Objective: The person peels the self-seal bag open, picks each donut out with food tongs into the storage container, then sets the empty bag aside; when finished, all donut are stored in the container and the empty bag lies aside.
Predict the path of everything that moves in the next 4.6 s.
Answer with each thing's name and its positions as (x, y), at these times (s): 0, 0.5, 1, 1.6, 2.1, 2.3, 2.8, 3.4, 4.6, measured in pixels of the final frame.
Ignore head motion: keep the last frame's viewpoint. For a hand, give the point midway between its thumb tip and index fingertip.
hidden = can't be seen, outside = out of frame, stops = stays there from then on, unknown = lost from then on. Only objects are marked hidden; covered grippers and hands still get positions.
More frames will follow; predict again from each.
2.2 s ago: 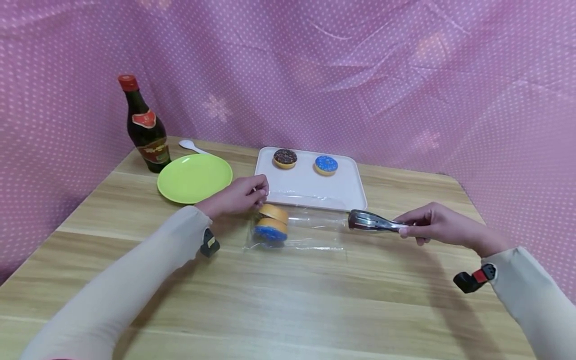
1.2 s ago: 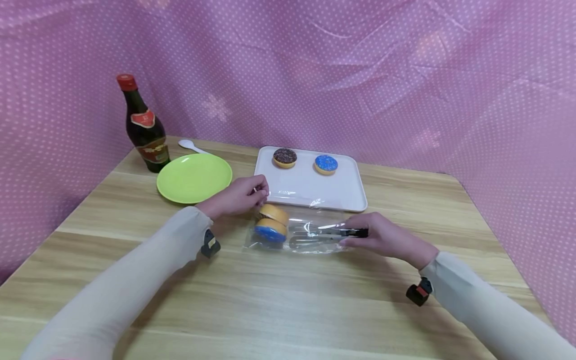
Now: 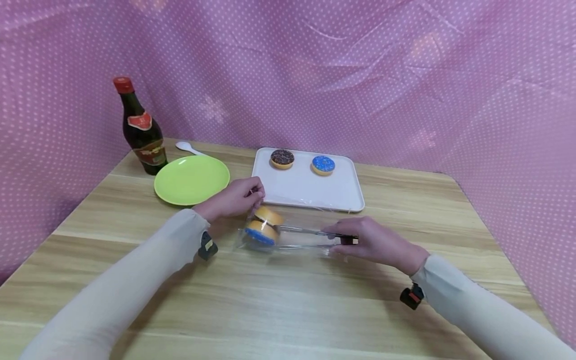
metal food tongs: (315, 238) (312, 237) (314, 236) (330, 233) (349, 238) (363, 241) (394, 248) (419, 227) (329, 199)
dark blue frosted donut: (261, 234) (258, 232) (259, 230) (272, 225) (290, 228) (301, 228) (329, 227) (360, 196) (278, 182)
right hand: (321, 243) (317, 244) (319, 244) (334, 242) (354, 247) (364, 249) (390, 252) (411, 229) (325, 201)

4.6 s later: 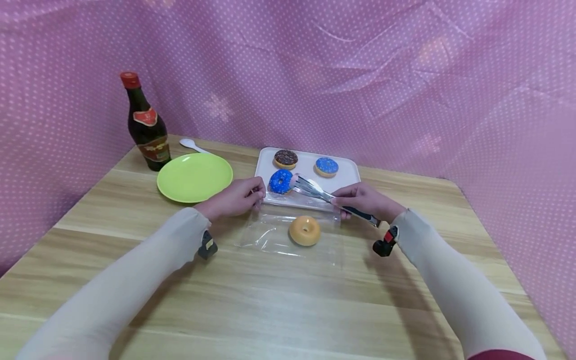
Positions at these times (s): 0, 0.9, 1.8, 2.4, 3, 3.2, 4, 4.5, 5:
metal food tongs: (333, 201) (335, 201) (381, 200) (389, 223) (358, 230) (350, 230) (350, 225) (362, 222) (404, 218)
chocolate sprinkled donut: (304, 231) (304, 231) (304, 231) (304, 231) (304, 231) (305, 229) (303, 222) (315, 214) (355, 202)
right hand: (328, 203) (330, 205) (381, 206) (392, 227) (367, 232) (361, 232) (356, 228) (368, 226) (409, 221)

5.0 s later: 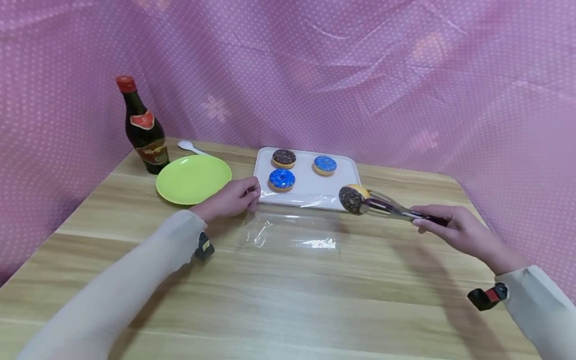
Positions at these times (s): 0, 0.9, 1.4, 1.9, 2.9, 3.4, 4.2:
metal food tongs: (403, 213) (366, 202) (369, 210) (378, 210) (411, 202) (421, 205) hidden
clear self-seal plastic bag: (292, 222) (294, 229) (294, 229) (294, 230) (293, 228) (295, 238) hidden
chocolate sprinkled donut: (354, 199) (323, 179) (325, 185) stops
left hand: (253, 196) (258, 198) (257, 198) (257, 198) (265, 188) (280, 224) unknown
right hand: (408, 216) (362, 206) (363, 213) (370, 211) (403, 206) (418, 212) unknown

